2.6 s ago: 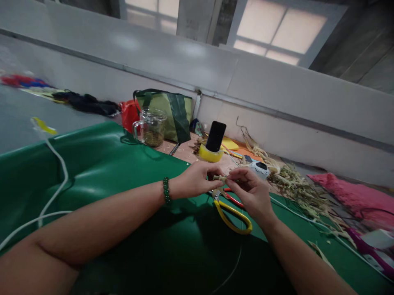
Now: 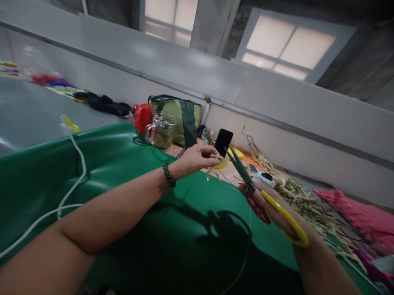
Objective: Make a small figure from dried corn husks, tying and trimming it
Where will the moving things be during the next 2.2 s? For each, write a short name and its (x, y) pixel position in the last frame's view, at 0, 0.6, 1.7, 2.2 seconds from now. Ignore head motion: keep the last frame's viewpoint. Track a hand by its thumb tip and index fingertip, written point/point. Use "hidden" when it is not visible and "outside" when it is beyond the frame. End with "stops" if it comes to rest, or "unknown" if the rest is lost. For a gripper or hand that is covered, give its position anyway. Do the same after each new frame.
small corn husk figure: (215, 161) (211, 153) (212, 153) (219, 165)
scissors with red and yellow handles: (259, 194) (257, 198) (258, 201) (231, 207)
left hand: (221, 163)/(218, 162) (215, 156)/(212, 156) (215, 158)/(213, 157) (227, 168)/(221, 166)
right hand: (248, 191)/(240, 189) (246, 198)/(239, 200) (246, 199)/(244, 211) (230, 211)/(226, 202)

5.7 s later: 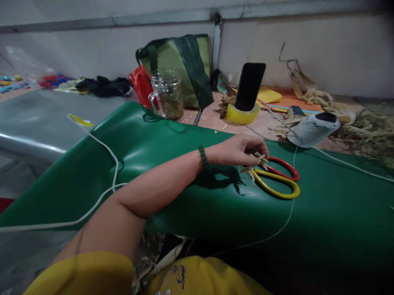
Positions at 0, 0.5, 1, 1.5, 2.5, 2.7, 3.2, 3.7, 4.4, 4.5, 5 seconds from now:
small corn husk figure: (255, 162) (255, 165) (258, 170) (258, 169) (259, 172) (258, 171) (256, 171) (257, 171) (256, 170) (257, 164) (242, 127)
left hand: (259, 163)/(266, 160) (259, 165)/(265, 165) (258, 171)/(268, 168) (261, 173)/(268, 170) (259, 175)/(267, 172) (258, 173)/(265, 170) (257, 174)/(264, 172) (255, 175)/(265, 173) (257, 173)/(265, 171) (259, 168)/(267, 163) (247, 133)/(240, 111)

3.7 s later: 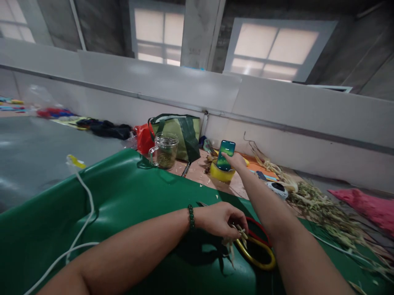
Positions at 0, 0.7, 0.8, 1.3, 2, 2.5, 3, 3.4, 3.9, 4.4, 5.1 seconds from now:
small corn husk figure: (239, 234) (238, 232) (238, 225) (225, 187) (231, 199) (239, 200) (236, 208) (240, 205) (238, 205) (240, 208) (239, 198)
left hand: (238, 238)/(246, 236) (239, 236)/(245, 233) (240, 229)/(246, 224) (228, 193)/(223, 173) (240, 204)/(234, 178) (246, 209)/(240, 205) (250, 217)/(244, 216) (245, 210)/(240, 203) (240, 190)/(241, 196) (245, 218)/(243, 219) (248, 213)/(240, 207)
right hand: (222, 153)/(229, 158) (237, 151)/(236, 156) (242, 149)/(241, 154) (229, 174)/(226, 183) (232, 196)/(229, 196) (245, 199)/(242, 197) (241, 204)/(237, 202) (246, 207)/(244, 205) (246, 207)/(250, 209) (244, 206)/(244, 199) (239, 212)/(240, 198)

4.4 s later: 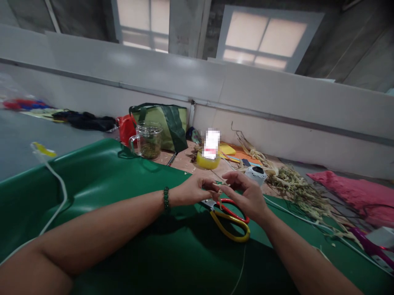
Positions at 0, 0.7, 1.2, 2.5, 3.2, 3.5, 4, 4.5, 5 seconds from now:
small corn husk figure: (216, 188) (216, 180) (216, 182) (214, 185) (211, 185) (212, 185) (210, 181) (213, 188) (216, 199)
left hand: (220, 198)/(219, 199) (222, 191)/(217, 188) (225, 199)/(223, 188) (221, 196)/(218, 190) (218, 194)/(214, 187) (221, 196)/(214, 187) (214, 189)/(211, 183) (222, 198)/(214, 186) (219, 198)/(215, 187)
right hand: (219, 186)/(221, 180) (214, 192)/(218, 180) (218, 195)/(219, 182) (222, 195)/(218, 186) (223, 195)/(221, 188) (218, 195)/(218, 190) (230, 191)/(229, 185) (219, 184)/(217, 189) (218, 191)/(220, 192)

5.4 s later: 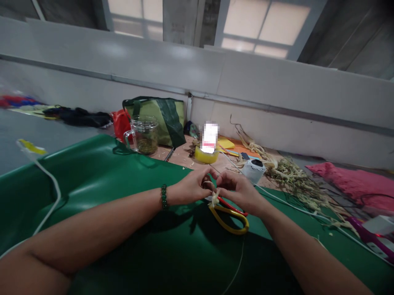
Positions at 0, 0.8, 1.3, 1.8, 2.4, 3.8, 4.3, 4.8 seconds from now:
small corn husk figure: (214, 198) (216, 195) (216, 193) (218, 186) (216, 186) (215, 191) stops
left hand: (213, 193)/(216, 182) (215, 189)/(214, 184) (217, 193)/(215, 192) (222, 194)/(215, 190) (221, 194)/(214, 187) (219, 196)/(214, 191) stops

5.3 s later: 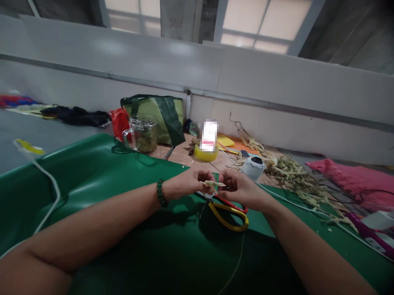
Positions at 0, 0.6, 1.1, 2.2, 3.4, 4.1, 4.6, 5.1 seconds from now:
small corn husk figure: (213, 184) (213, 183) (215, 184) (210, 178) (193, 157) stops
scissors with red and yellow handles: (220, 206) (220, 206) (220, 206) (221, 205) (242, 175) (242, 183) stops
left hand: (219, 196)/(212, 186) (216, 194)/(213, 186) (221, 196)/(215, 185) (216, 181)/(212, 185) (200, 155)/(197, 157) stops
right hand: (216, 198)/(221, 186) (214, 199)/(220, 185) (211, 192)/(219, 193) (229, 204)/(226, 200) (232, 180)/(230, 179) (232, 186)/(244, 197) (235, 188)/(243, 198) (234, 189)/(248, 199)

